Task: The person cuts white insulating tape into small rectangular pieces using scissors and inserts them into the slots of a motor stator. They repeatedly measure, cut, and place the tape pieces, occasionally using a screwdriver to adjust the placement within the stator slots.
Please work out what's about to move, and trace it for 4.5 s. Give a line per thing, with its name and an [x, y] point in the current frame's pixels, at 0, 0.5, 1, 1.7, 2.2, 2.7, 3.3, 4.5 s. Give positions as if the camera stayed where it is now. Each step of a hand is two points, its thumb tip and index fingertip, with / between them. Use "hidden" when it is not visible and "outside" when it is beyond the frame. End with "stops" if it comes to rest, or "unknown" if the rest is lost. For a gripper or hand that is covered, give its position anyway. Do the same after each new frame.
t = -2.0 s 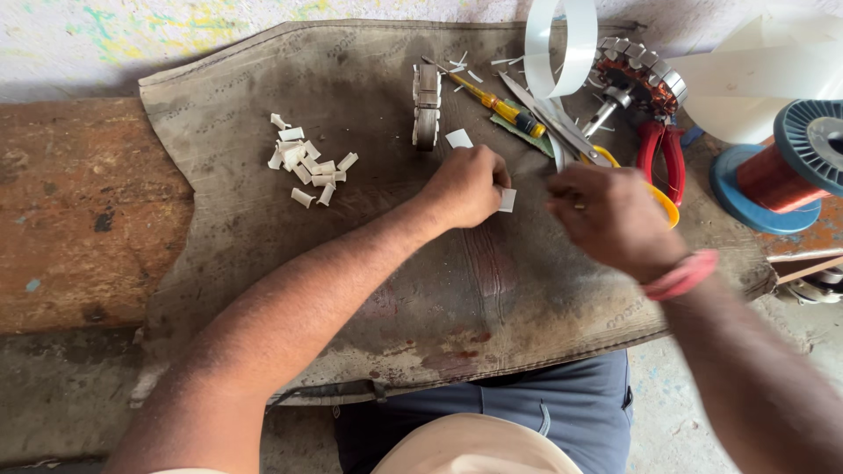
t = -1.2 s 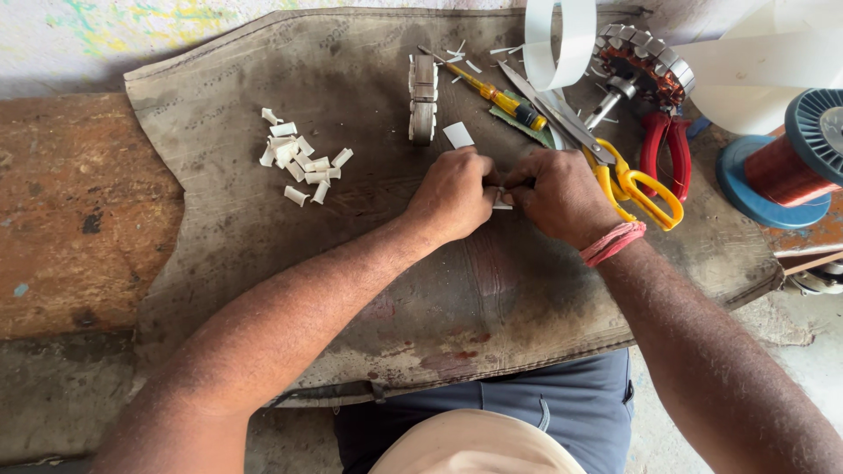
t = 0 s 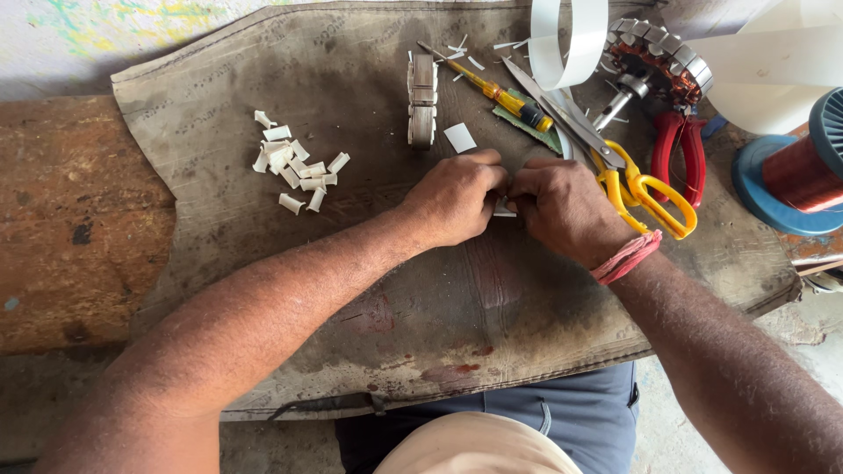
large yellow-handled scissors: [606, 158] [606, 158] [613, 164] [651, 166] [642, 228] [625, 224] [628, 227] [606, 241]
left hand: [488, 200]/[495, 197] [477, 201]/[494, 201] [496, 219]/[494, 211] [515, 211]/[492, 202] [513, 219]/[492, 202] [514, 215]/[496, 200] [515, 211]/[492, 202] [480, 212]/[506, 152]
right hand: [517, 203]/[512, 200] [520, 212]/[514, 203] [578, 141]/[572, 144] [659, 157]/[654, 120] [557, 196]/[563, 195] [521, 199]/[548, 191] [532, 195]/[551, 189] [529, 227]/[518, 202]

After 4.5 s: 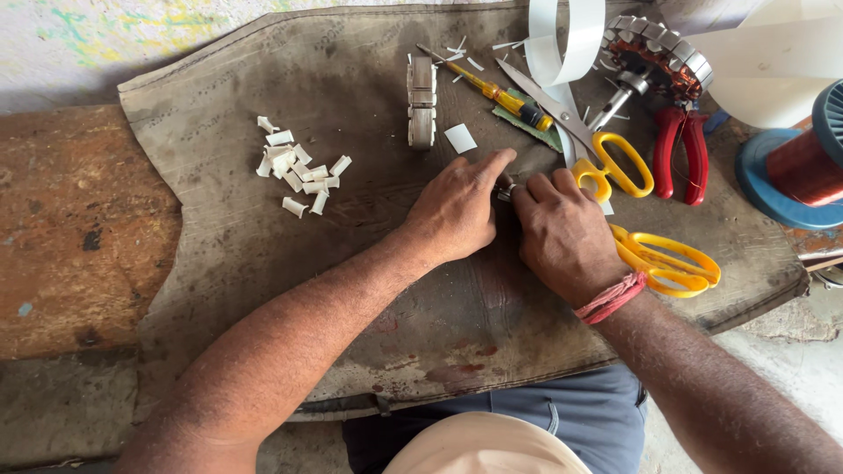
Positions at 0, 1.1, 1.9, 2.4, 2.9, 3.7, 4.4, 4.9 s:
small white insulating tape piece: [504, 192] [505, 195] [502, 123] [466, 111] [450, 119] [469, 104] [455, 128] [450, 134]
metal stator ring with white slot liners: [421, 101] [421, 101] [421, 101] [421, 101] [421, 101] [423, 108] [431, 114] [432, 119]
left hand: [482, 212]/[507, 151] [495, 193]/[505, 157] [496, 148]/[494, 140] [454, 107]/[457, 95] [431, 113]/[427, 120] [420, 83]/[375, 46] [399, 48]/[418, 66] [414, 66]/[427, 80]
right hand: [531, 226]/[519, 201] [539, 235]/[515, 207] [516, 133]/[517, 107] [476, 111]/[484, 105] [447, 138]/[445, 97] [465, 110]/[478, 99] [457, 140]/[463, 126] [453, 141]/[460, 135]

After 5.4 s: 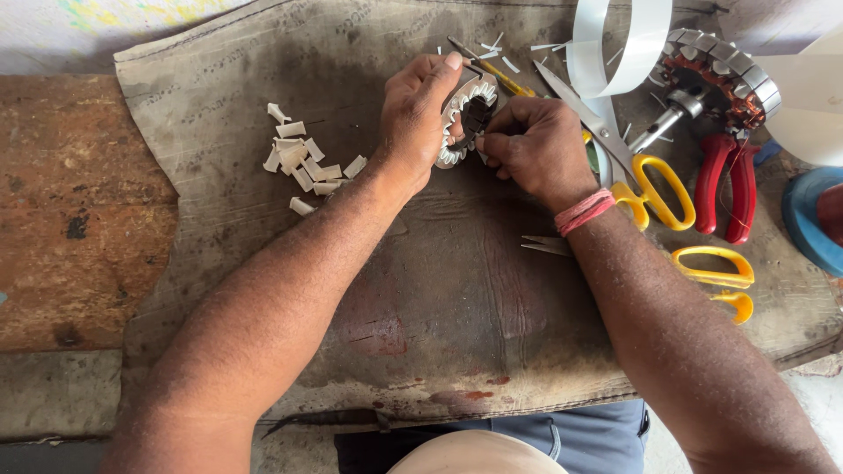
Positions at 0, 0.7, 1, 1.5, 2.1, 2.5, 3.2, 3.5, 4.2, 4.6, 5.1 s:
left hand: [452, 57]/[465, 77] [457, 59]/[466, 77] [454, 56]/[464, 77] [444, 50]/[452, 78] [447, 51]/[454, 78] [451, 54]/[459, 79] [474, 72]/[466, 104] [478, 70]/[472, 101] [483, 66]/[478, 89] [483, 64]/[480, 73] [489, 70]/[479, 86]
right hand: [479, 140]/[487, 140] [474, 153]/[484, 135] [476, 147]/[499, 123] [491, 147]/[500, 134] [490, 141]/[498, 141] [480, 139]/[488, 133] [480, 153]/[499, 64] [480, 155]/[493, 73] [492, 145]/[498, 68] [490, 148]/[506, 85] [491, 152]/[508, 89]

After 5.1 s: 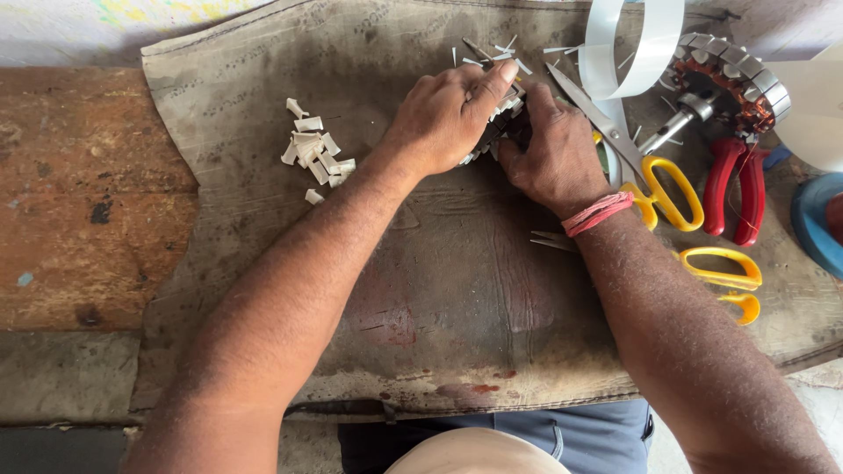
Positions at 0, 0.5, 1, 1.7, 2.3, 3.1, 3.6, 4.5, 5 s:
small white insulating tape piece: [499, 151] [499, 151] [499, 151] [502, 141] [507, 140] [503, 159] [532, 172] [528, 180] [525, 180]
metal stator ring with white slot liners: [490, 124] [487, 125] [482, 126] [445, 105] [456, 104] stops
left hand: [509, 70]/[496, 87] [509, 80]/[505, 92] [505, 91]/[499, 74] [449, 62]/[447, 22] [461, 61]/[452, 33] outside [516, 159]/[515, 135] [510, 164]/[508, 154] [506, 167]/[508, 165]
right hand: [505, 151]/[524, 91] [502, 147]/[524, 100] [540, 117]/[537, 86] [502, 161]/[494, 111] [517, 139]/[516, 121] [512, 150]/[514, 140] [542, 155]/[546, 142] [529, 171]/[533, 157] [534, 173]/[533, 163]

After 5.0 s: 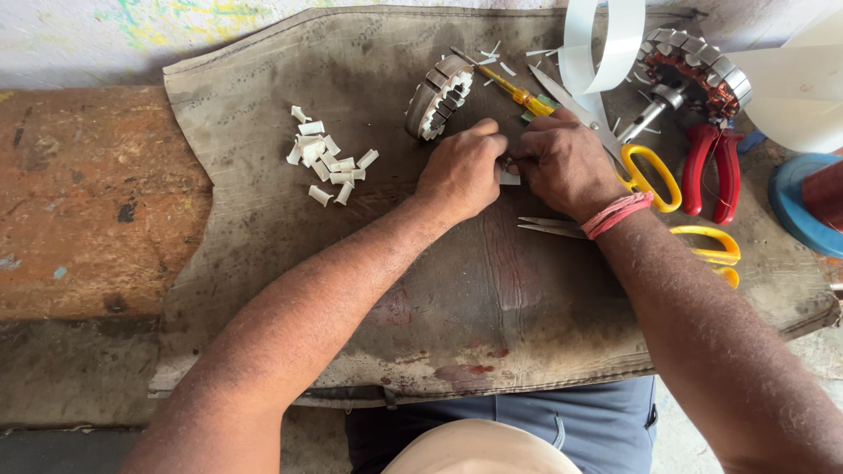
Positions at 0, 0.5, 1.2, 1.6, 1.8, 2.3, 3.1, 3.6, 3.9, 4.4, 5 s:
small white insulating tape piece: [508, 172] [510, 175] [518, 167] [512, 167] [512, 167] [517, 159] stops
large yellow-handled scissors: [627, 237] [627, 237] [627, 237] [626, 237] [627, 240] [647, 214] [616, 199] [609, 197] stops
left hand: [492, 164]/[494, 162] [494, 164]/[496, 164] [490, 172]/[497, 169] [510, 163]/[495, 161] [507, 155]/[493, 156] [505, 159]/[490, 146] [503, 187]/[493, 182] [497, 189]/[495, 175] [499, 189]/[492, 177] [499, 190]/[490, 178] [493, 189]/[488, 171]
right hand: [518, 168]/[516, 159] [522, 167]/[521, 163] [551, 177]/[532, 169] [589, 231]/[568, 211] [593, 255]/[566, 229] [575, 183]/[582, 173] [526, 168]/[552, 161] [529, 163]/[537, 161] [532, 161]/[537, 162] [531, 160]/[538, 162] [529, 155]/[542, 156]

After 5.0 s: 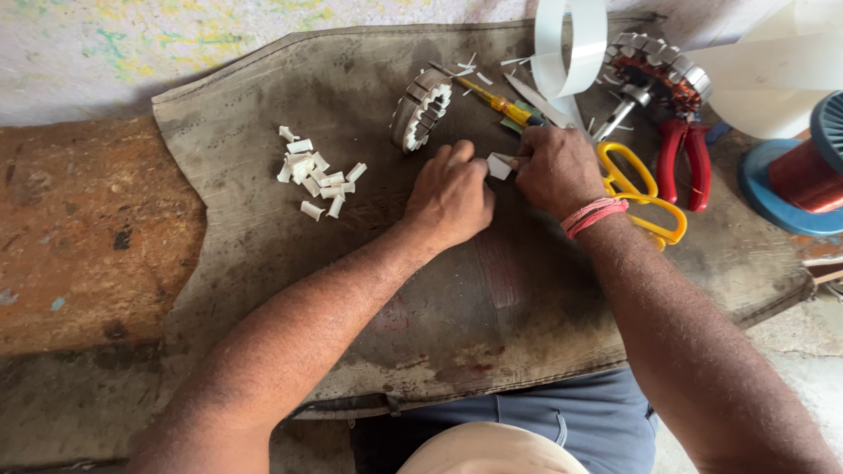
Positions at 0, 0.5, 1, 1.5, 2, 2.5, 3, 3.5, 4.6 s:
small white insulating tape piece: [499, 166] [503, 163] [501, 163] [500, 165] [504, 164] [501, 163] [424, 67] [402, 108] [413, 126]
large yellow-handled scissors: [591, 194] [609, 199] [590, 197] [596, 197] [599, 206] [601, 224] [600, 221] [596, 217] [593, 217]
left hand: [482, 195]/[475, 178] [505, 173]/[483, 161] [480, 188]/[500, 127] [482, 199]/[493, 137] [480, 184]/[494, 141] [486, 175]/[485, 157] [415, 79]/[419, 75] [395, 102]/[388, 100] [405, 114]/[399, 114]
right hand: [514, 161]/[527, 161] [536, 166]/[533, 163] [524, 178]/[506, 162] [519, 193]/[512, 180] [529, 199]/[509, 185] [522, 205]/[515, 193] [525, 200]/[526, 198] [524, 199]/[524, 196] [467, 202]/[499, 126]

